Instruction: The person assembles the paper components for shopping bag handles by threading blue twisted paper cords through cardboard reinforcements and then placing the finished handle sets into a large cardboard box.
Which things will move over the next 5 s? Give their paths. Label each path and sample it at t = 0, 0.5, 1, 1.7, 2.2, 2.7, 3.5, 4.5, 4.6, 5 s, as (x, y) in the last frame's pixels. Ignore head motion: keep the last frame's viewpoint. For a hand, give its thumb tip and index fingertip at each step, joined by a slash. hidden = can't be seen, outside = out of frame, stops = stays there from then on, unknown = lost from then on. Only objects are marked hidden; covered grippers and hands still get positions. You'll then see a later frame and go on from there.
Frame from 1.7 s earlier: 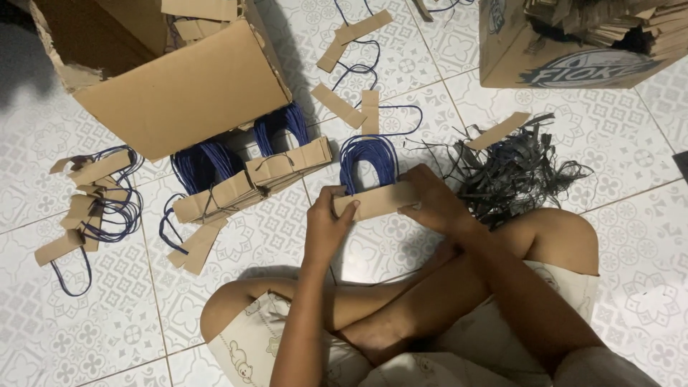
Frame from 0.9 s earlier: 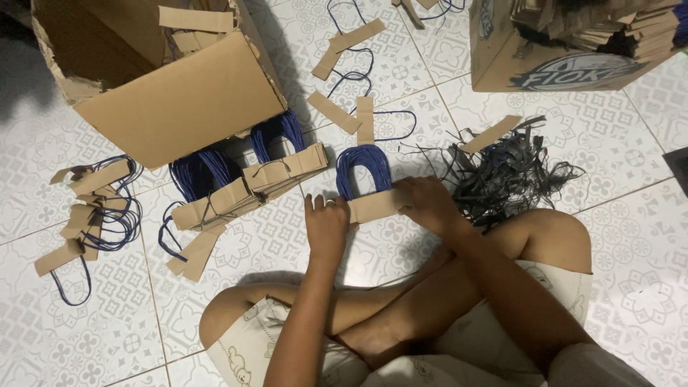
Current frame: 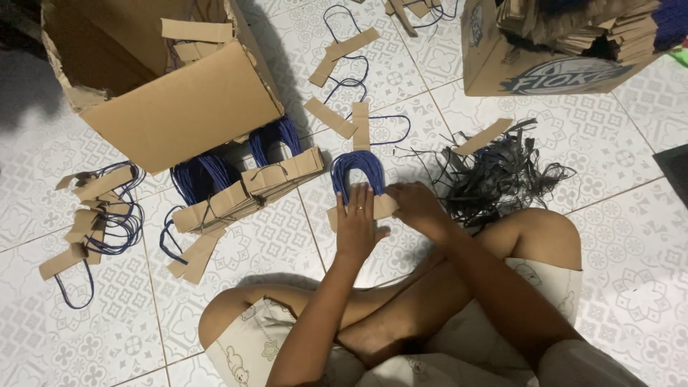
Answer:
blue cord handle with cardboard strip: (362, 127) (362, 127) (362, 127) (361, 128) (381, 118) (359, 191) (360, 205) (366, 207) (365, 206) (372, 205)
left hand: (389, 232)/(370, 189) (384, 221)/(367, 199) (382, 223)/(366, 200) (380, 224)/(365, 198) (402, 221)/(368, 181) (358, 198)/(377, 178) (348, 203)/(340, 190) (341, 207)/(327, 202) (338, 206)/(327, 201) (392, 227)/(372, 189)
right hand: (395, 213)/(385, 192) (395, 215)/(384, 189) (392, 220)/(386, 192) (397, 141)/(396, 133) (425, 102)/(417, 89) (434, 161)/(429, 153) (389, 199)/(391, 187) (396, 193)/(399, 190) stops

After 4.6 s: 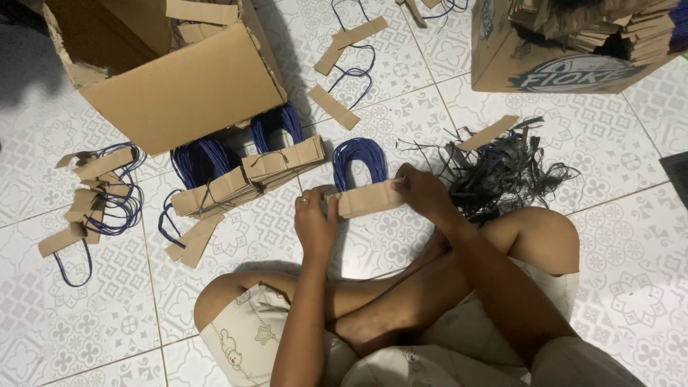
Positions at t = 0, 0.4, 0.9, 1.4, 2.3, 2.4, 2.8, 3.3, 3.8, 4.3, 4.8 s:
blue cord handle with cardboard strip: (367, 198) (374, 197) (379, 196) (378, 199) (383, 200) stops
left hand: (339, 197)/(328, 191) (392, 220)/(374, 181) (384, 215)/(368, 190) (375, 215)/(368, 190) (382, 214)/(373, 191) (382, 214)/(372, 191) (381, 214)/(371, 198) (382, 217)/(373, 195) (383, 217)/(374, 198) (379, 219)/(369, 185) (377, 218)/(364, 186)
right hand: (399, 186)/(400, 182) (399, 187)/(402, 185) (391, 196)/(395, 174) (397, 211)/(391, 182) (392, 220)/(393, 182) (398, 189)/(393, 161) (358, 188)/(365, 185) (373, 157)/(364, 163) (379, 170)/(388, 168) (403, 220)/(398, 187) (399, 209)/(396, 181)

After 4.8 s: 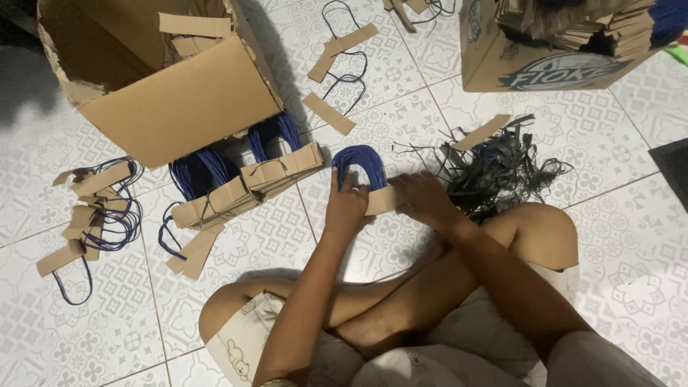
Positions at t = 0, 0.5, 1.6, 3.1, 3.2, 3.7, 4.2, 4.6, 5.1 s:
blue cord handle with cardboard strip: (330, 113) (330, 113) (336, 113) (368, 216) (367, 212) (369, 209) (376, 208) stops
left hand: (374, 220)/(360, 190) (394, 218)/(367, 185) (390, 219)/(372, 192) (352, 224)/(340, 215) (346, 217)/(334, 209) (346, 214)/(338, 200) (392, 222)/(373, 180) (391, 218)/(377, 176) (398, 219)/(378, 175)
right hand: (395, 211)/(391, 184) (398, 171)/(400, 162) (351, 136)/(361, 128) (399, 201)/(398, 187) (395, 196)/(398, 181) (396, 199)/(396, 186) (399, 200)/(395, 186) (393, 201)/(390, 186) (391, 187)/(395, 173)

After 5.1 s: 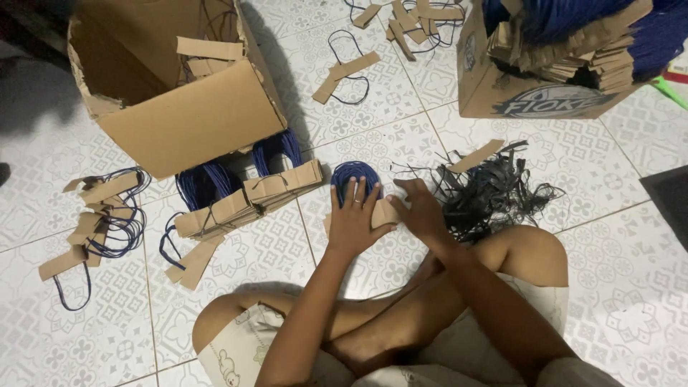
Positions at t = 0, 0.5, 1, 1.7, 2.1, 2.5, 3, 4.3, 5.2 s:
blue cord handle with cardboard strip: (327, 87) (327, 87) (333, 83) (369, 85) (367, 200) (368, 234) (363, 212) (372, 207) (374, 211)
left hand: (397, 229)/(379, 186) (334, 206)/(336, 197) (339, 203)/(343, 199) (336, 199)/(342, 195) (374, 211)/(349, 176) (355, 225)/(346, 216) (346, 215)/(337, 215) (375, 230)/(360, 203) (383, 228)/(364, 205)
right hand: (391, 197)/(396, 184) (385, 148)/(387, 139) (365, 130)/(361, 111) (411, 106)/(409, 100) (404, 170)/(399, 168) (410, 187)/(415, 182) (388, 210)/(392, 196) (382, 214)/(383, 180) (381, 225)/(382, 197)

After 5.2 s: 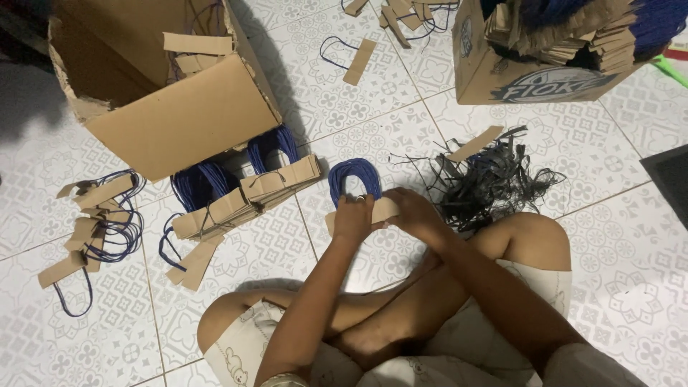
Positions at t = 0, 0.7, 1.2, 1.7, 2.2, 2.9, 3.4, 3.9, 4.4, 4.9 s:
left hand: (385, 225)/(365, 202) (383, 222)/(363, 212) (375, 229)/(366, 205) (364, 226)/(362, 199) (366, 224)/(363, 195) (310, 207)/(317, 208) (310, 212)/(321, 211) (319, 204)/(332, 200) (326, 206)/(332, 200) (330, 211)/(334, 204)
right hand: (384, 223)/(384, 194) (351, 191)/(351, 191) (364, 175)/(360, 174) (395, 225)/(387, 191) (392, 222)/(385, 194) (397, 163)/(399, 186) (396, 165)/(397, 185) (380, 142)/(383, 142) (363, 100)/(362, 84) (368, 95)/(367, 95)

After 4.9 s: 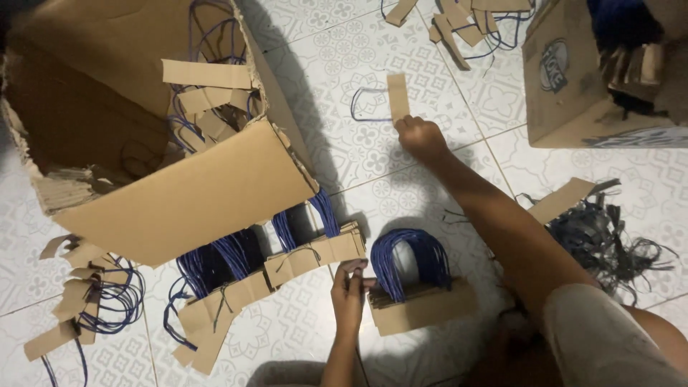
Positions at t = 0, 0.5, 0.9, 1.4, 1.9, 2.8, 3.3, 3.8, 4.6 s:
blue cord handle with cardboard strip: (397, 101) (421, 223) (418, 318) (420, 347) (424, 353) (428, 370) (421, 368) (432, 377) (422, 328)
left hand: (358, 273)/(362, 263) (355, 275)/(358, 261) (378, 300)/(368, 296) (402, 320)/(388, 318) (402, 323)/(391, 313) (403, 336)/(394, 323) (403, 340)/(394, 326) (410, 350)/(403, 326) (398, 326)/(372, 300)
right hand: (404, 124)/(402, 125) (469, 212)/(465, 207) (460, 290)/(451, 269) (430, 301)/(436, 298) (443, 292)/(446, 287) (465, 283)/(463, 275) (464, 268)/(451, 270) (460, 270)/(450, 271) (448, 298)/(446, 281)

